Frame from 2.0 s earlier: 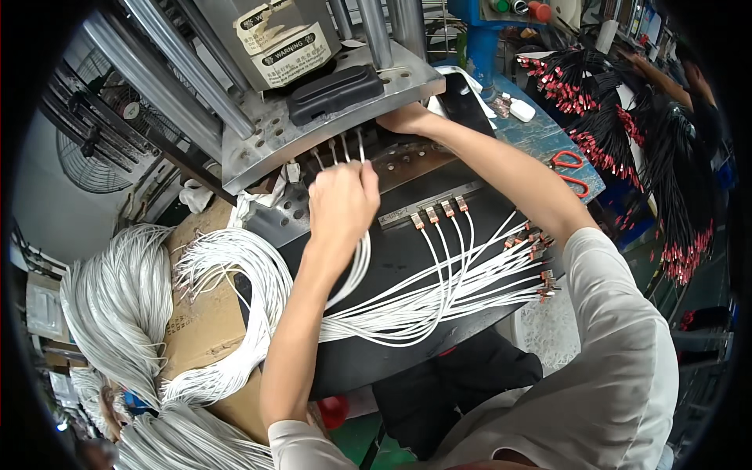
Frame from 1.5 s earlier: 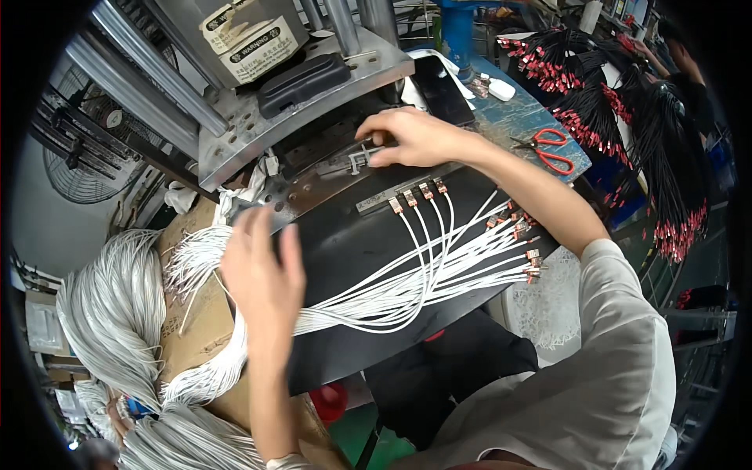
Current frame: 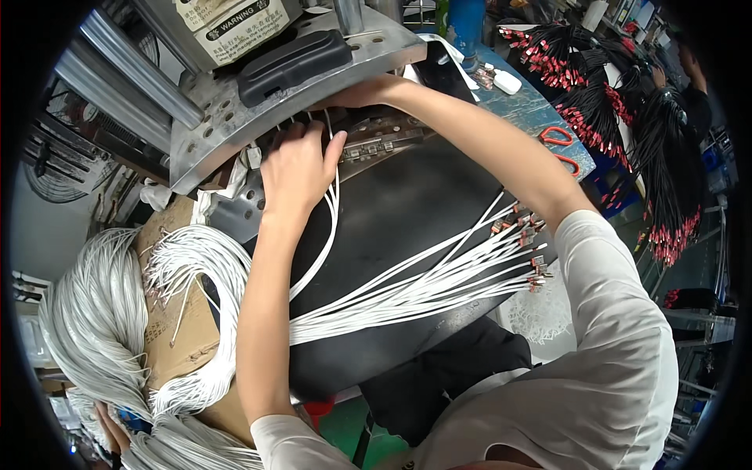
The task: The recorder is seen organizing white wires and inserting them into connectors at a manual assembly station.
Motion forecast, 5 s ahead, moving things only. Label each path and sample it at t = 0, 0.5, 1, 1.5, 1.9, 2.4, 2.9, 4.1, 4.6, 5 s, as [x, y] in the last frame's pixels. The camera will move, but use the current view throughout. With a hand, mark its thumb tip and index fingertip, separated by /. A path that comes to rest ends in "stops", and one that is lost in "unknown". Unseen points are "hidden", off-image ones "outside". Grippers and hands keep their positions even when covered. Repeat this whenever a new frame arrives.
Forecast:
metal connector jig bar: [375, 147] [375, 147] [375, 147] [375, 147] [375, 147] [375, 147] [375, 147] [389, 171] [386, 181] [403, 162]
set of four white USB cables: hidden hidden hidden hidden [399, 275] [379, 237] [469, 242] [418, 300] [425, 302] [424, 304]
left hand: [341, 137]/[319, 138] [374, 411]/[390, 391] [337, 380]/[341, 374] [428, 404]/[423, 380] [354, 303]/[358, 284] [321, 274]/[316, 262] [494, 219]/[493, 216] [421, 214]/[407, 213] [411, 204]/[405, 206] [419, 232]/[411, 216]
right hand: [306, 112]/[306, 82] [502, 358]/[482, 342] [509, 288]/[482, 288] [462, 420]/[439, 410] [431, 208]/[421, 187] [437, 255]/[411, 223] [455, 106]/[433, 131] [403, 168]/[397, 184] [402, 190]/[397, 193] [416, 191]/[412, 180]

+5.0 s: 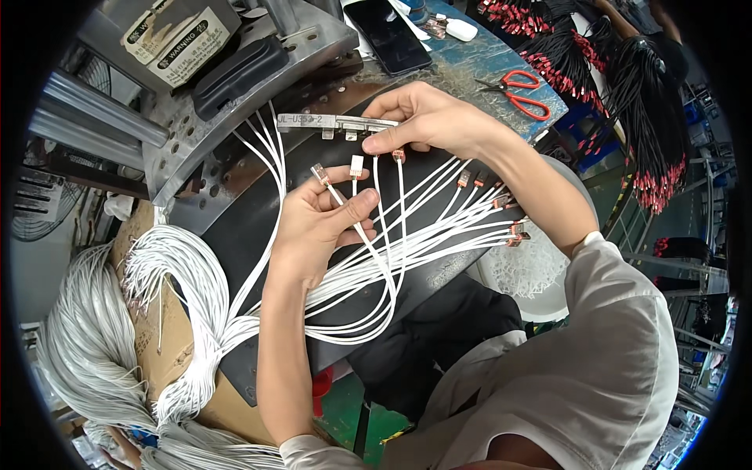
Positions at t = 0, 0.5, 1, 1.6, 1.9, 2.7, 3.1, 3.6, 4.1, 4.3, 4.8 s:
metal connector jig bar: hidden hidden hidden hidden hidden [306, 120] [327, 110] stops
metal connector jig bar: [350, 122] [351, 136] [361, 147] [348, 157] [372, 147] [372, 147] [368, 147] hidden hidden hidden hidden
set of four white USB cables: [280, 211] [280, 211] [280, 211] [280, 211] [251, 110] [105, 272] hidden hidden hidden hidden hidden
set of four white USB cables: [390, 270] [393, 277] [407, 264] [407, 259] [407, 253] [407, 253] [397, 212] [293, 131] [293, 207] [296, 209] [297, 211]
left hand: [373, 193]/[364, 177] [357, 177]/[365, 181] [356, 175]/[360, 207] [328, 166]/[319, 168] [294, 127]/[269, 111] [110, 281]/[91, 280] [424, 253]/[403, 215] [330, 127]/[321, 144] [277, 107]/[269, 122] [282, 108]/[273, 121] [291, 126]/[260, 121]
right hand: [365, 150]/[362, 140] [366, 161]/[361, 143] [379, 161]/[366, 140] [351, 147]/[341, 129] [286, 46]/[284, 47] [339, 97]/[331, 87] [422, 136]/[408, 117] [294, 58]/[282, 57] [270, 46]/[269, 40] [266, 48]/[264, 42] [295, 93]/[285, 72]

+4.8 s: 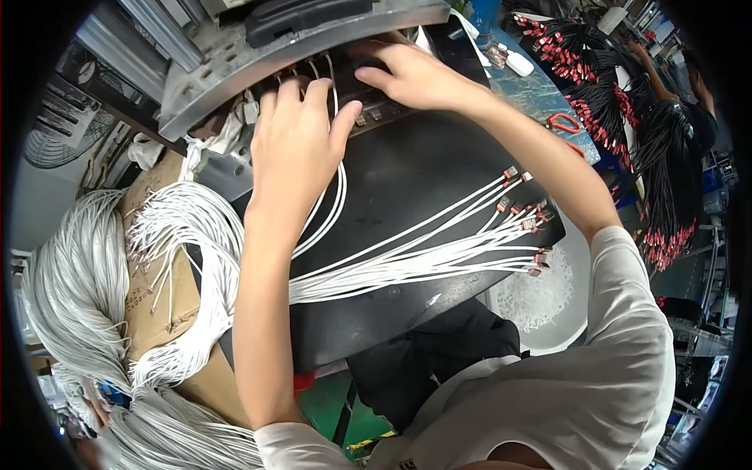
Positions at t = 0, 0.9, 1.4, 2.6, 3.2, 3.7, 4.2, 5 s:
metal connector jig bar: [376, 115] [376, 115] [376, 115] [376, 115] [386, 112] [405, 123] [404, 131] [410, 152]
set of four white USB cables: hidden hidden hidden [418, 177] [416, 292] [420, 280] [423, 278] [432, 274]
left hand: [355, 115]/[323, 101] [325, 358]/[322, 346] [413, 345]/[410, 314] [338, 216]/[353, 212] [414, 186]/[418, 178] [424, 188]/[415, 179] [416, 178]/[410, 179] [401, 169]/[407, 182]
right hand: [361, 84]/[353, 62] [507, 268]/[472, 263] [455, 411]/[419, 397] [489, 156]/[475, 161] [401, 124]/[400, 97] [411, 119]/[406, 141] [414, 130]/[404, 143] [415, 176]/[406, 159]

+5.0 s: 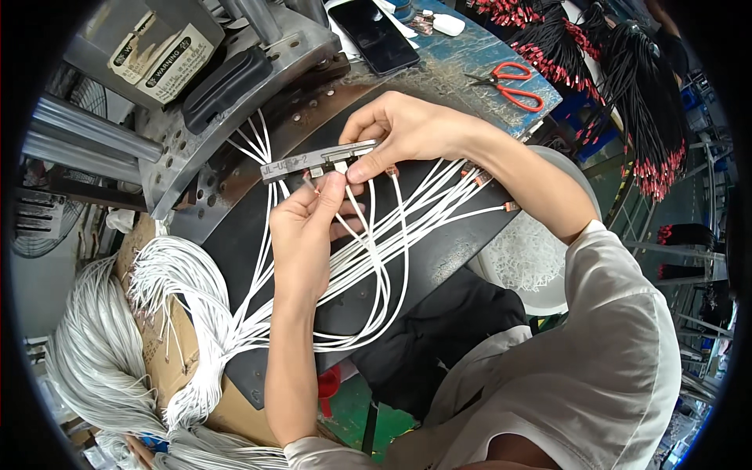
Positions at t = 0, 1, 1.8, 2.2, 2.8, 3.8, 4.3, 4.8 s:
set of four white USB cables: [268, 211] [268, 211] [290, 226] [304, 238] hidden hidden hidden hidden
set of four white USB cables: [385, 273] [396, 250] [396, 245] [396, 245] [396, 245] [266, 233] [267, 226] [261, 216]
left hand: [336, 174]/[351, 182] [326, 181]/[320, 192] [283, 138]/[255, 134] [277, 158]/[273, 170] [314, 259]/[286, 233] [268, 116]/[258, 132] [277, 123]/[247, 124] [328, 374]/[347, 359]
right hand: [353, 175]/[344, 159] [368, 159]/[352, 140] [290, 67]/[283, 61] [257, 68]/[255, 55] [361, 114]/[358, 108] [260, 54]/[255, 52] [264, 103]/[256, 77] [482, 247]/[459, 244]

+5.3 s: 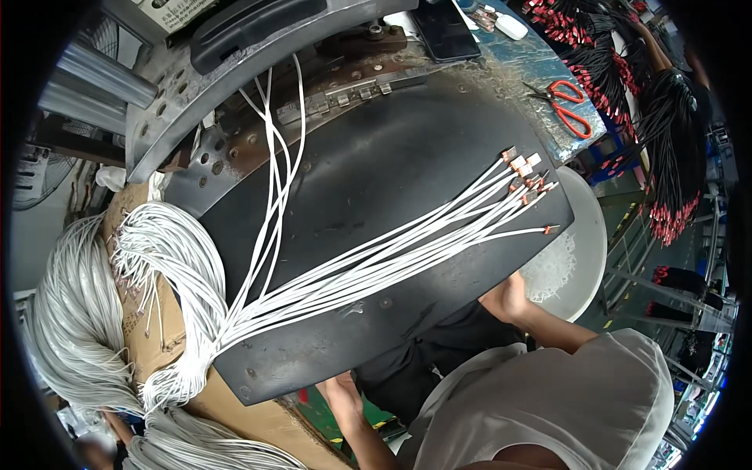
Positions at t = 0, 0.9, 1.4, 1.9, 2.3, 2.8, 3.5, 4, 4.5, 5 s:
metal connector jig bar: [362, 90] [362, 90] [362, 90] [362, 90] [367, 101] [370, 106] [365, 126] [376, 134] [403, 133] [391, 143]
set of four white USB cables: [278, 206] [278, 206] [278, 206] [278, 206] [278, 206] [278, 206] [278, 206] [278, 206] [278, 206] [301, 87]
set of four white USB cables: hidden [372, 196] [405, 170] [453, 253] [410, 292] [414, 282] [415, 282] [421, 275] [437, 249] [433, 248]
left hand: [317, 359]/[316, 346] [301, 245]/[293, 235] [316, 222]/[313, 203] [496, 139]/[495, 143] [407, 184]/[406, 169] [408, 176]/[396, 161] [388, 162]/[386, 158] [389, 160]/[392, 170] [364, 155]/[346, 169] [315, 97]/[293, 111]
right hand: [505, 248]/[468, 250] [459, 224]/[426, 183] [504, 159]/[491, 150] [425, 80]/[401, 107] [386, 111]/[388, 88] [387, 105]/[380, 124] [385, 129]/[381, 134] [399, 164]/[385, 136] [413, 150]/[394, 121] [396, 135]/[390, 118]

